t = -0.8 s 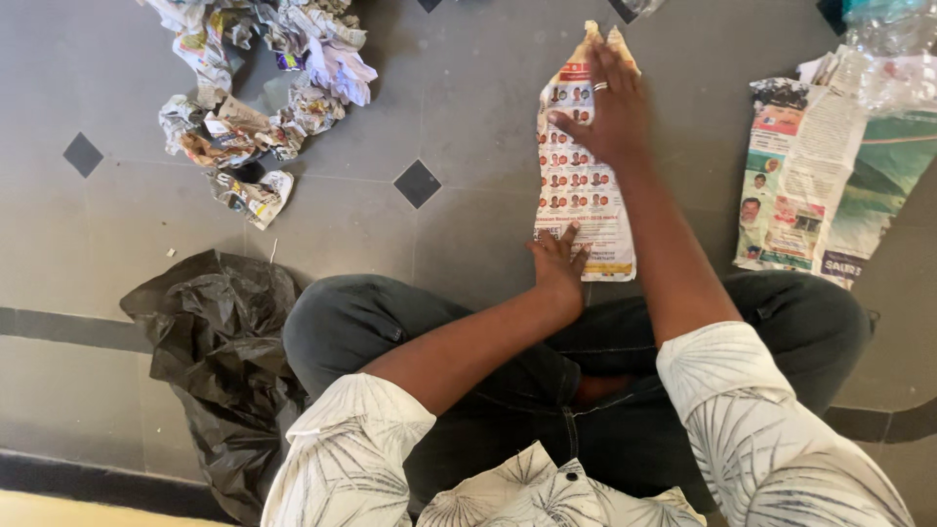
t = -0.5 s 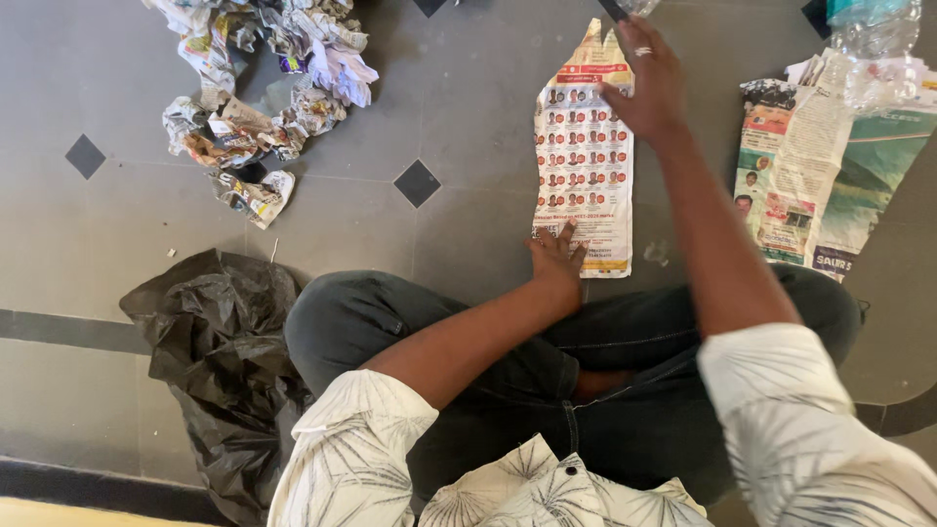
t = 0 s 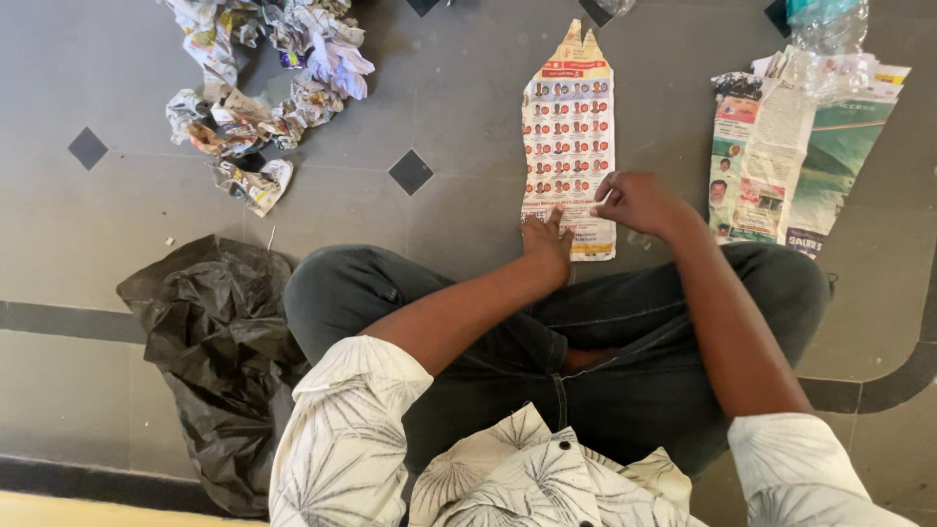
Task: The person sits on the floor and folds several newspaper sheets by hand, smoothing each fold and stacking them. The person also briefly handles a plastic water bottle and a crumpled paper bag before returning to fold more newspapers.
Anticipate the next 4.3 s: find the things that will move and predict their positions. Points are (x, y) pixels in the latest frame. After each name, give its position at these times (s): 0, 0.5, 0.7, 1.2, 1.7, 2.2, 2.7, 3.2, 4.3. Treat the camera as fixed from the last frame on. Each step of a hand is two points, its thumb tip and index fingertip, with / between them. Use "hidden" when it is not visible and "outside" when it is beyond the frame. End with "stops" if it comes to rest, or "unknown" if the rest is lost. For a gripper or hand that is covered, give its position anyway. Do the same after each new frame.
torn newspaper sheet with rows of portraits: (570, 149) (569, 145) (569, 146) (569, 147) (563, 132) stops
right hand: (596, 212)/(606, 201) (564, 229)/(571, 240) (572, 227)/(591, 239) (597, 236)/(622, 232) (584, 239)/(585, 225) (608, 231)/(620, 224) (616, 239)/(627, 234) (608, 231)/(621, 224) (608, 188)/(620, 178)

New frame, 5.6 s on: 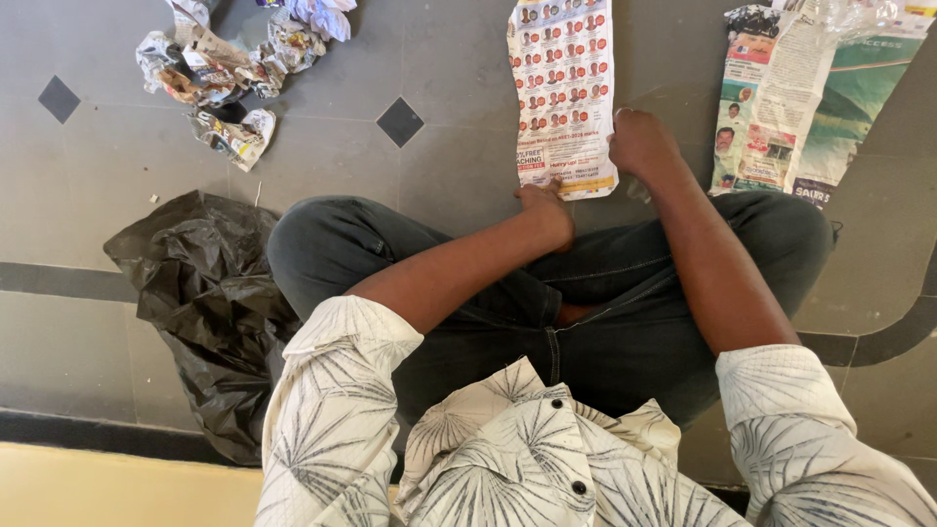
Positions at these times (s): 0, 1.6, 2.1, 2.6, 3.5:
torn newspaper sheet with rows of portraits: (564, 76) (904, 107) (874, 126) (847, 118) (850, 104)
clear plastic bottle with teal label: (858, 9) outside hidden hidden hidden
left hand: (556, 243)/(559, 200) (831, 26)/(822, 23) unknown
right hand: (612, 138)/(621, 132) outside (936, 125)/(936, 127) (907, 103)/(910, 102) (836, 163)/(927, 139)

